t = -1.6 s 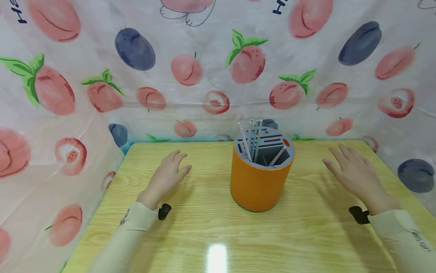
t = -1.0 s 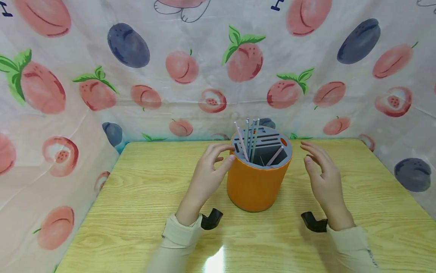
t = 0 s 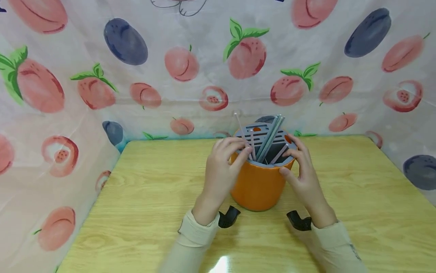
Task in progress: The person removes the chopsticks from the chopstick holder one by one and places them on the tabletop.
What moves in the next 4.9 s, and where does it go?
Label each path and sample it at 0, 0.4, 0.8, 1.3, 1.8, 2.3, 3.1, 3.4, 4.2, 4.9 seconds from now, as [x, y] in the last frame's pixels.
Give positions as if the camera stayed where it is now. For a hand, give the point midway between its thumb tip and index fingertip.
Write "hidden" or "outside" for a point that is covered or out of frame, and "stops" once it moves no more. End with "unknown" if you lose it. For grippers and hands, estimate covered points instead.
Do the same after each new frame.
pink chopstick: [242, 135] [228, 137] [191, 138] [197, 143] [206, 154] [210, 166] [209, 185] [208, 183] [208, 188] [207, 168]
left hand: [251, 150] [238, 142] [190, 132] [197, 133] [208, 143] [213, 155] [214, 165] [215, 165] [216, 171] [227, 151]

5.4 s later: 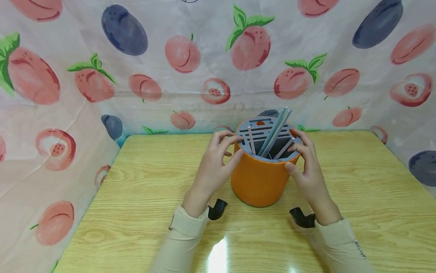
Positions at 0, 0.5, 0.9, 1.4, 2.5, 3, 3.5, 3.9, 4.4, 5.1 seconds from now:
pink chopstick: [251, 140] [254, 141] [259, 143] [250, 138] [203, 129] [184, 127] [210, 147] [203, 152] [204, 168] [209, 180]
left hand: [244, 145] [260, 156] [261, 157] [256, 151] [207, 127] [183, 123] [209, 132] [206, 140] [204, 150] [212, 167]

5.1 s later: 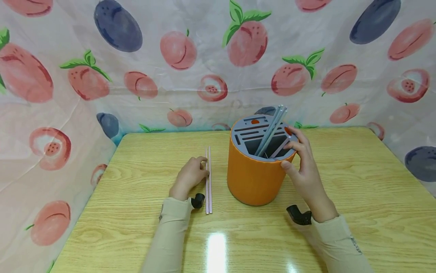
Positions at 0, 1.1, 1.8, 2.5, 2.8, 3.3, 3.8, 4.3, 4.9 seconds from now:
blue chopstick: hidden hidden hidden [247, 134] [232, 136] [185, 127] [177, 125] [196, 137] [197, 154]
left hand: [209, 165] [248, 146] [276, 164] [252, 148] [239, 144] [187, 128] [176, 123] [197, 128] [200, 138]

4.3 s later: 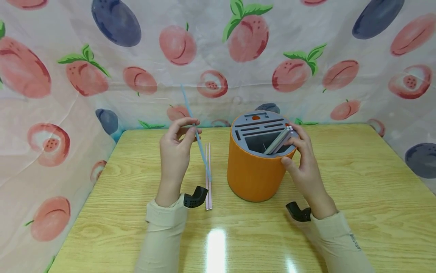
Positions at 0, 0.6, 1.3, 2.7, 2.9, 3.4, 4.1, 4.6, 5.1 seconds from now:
blue chopstick: [196, 133] [197, 151] [201, 175] hidden [201, 174] stops
green chopstick: hidden hidden hidden hidden hidden [272, 142] [255, 133] [243, 137] [193, 129]
left hand: [198, 124] [200, 135] [206, 159] [247, 143] [261, 150] [270, 154] [256, 144] [250, 142] [198, 121]

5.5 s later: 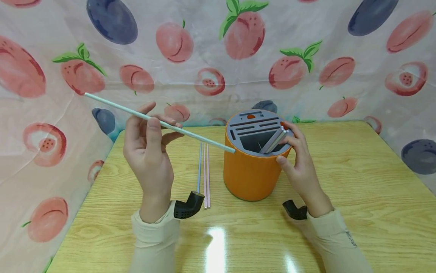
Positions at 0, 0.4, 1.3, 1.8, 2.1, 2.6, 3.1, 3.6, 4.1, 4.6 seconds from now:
green chopstick: [160, 123] [186, 128] [197, 156] [199, 166] [200, 169] [198, 174] stops
left hand: [159, 112] [186, 114] [200, 135] [202, 143] [203, 145] [203, 147] [217, 140] [229, 132] [257, 145] [264, 151]

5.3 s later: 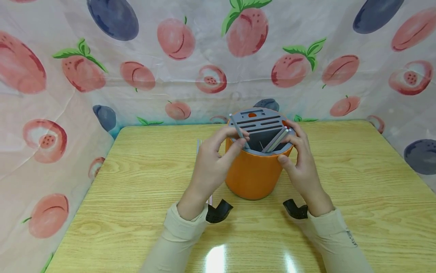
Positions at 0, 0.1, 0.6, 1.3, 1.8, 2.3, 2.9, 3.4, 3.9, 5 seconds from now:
blue chopstick: [239, 131] [236, 131] [188, 121] [195, 132] [203, 149] [200, 159] [202, 166] [204, 172] stops
left hand: [248, 140] [246, 138] [187, 114] [194, 117] [208, 132] [202, 135] [206, 145] [207, 151] [217, 137] [257, 146]

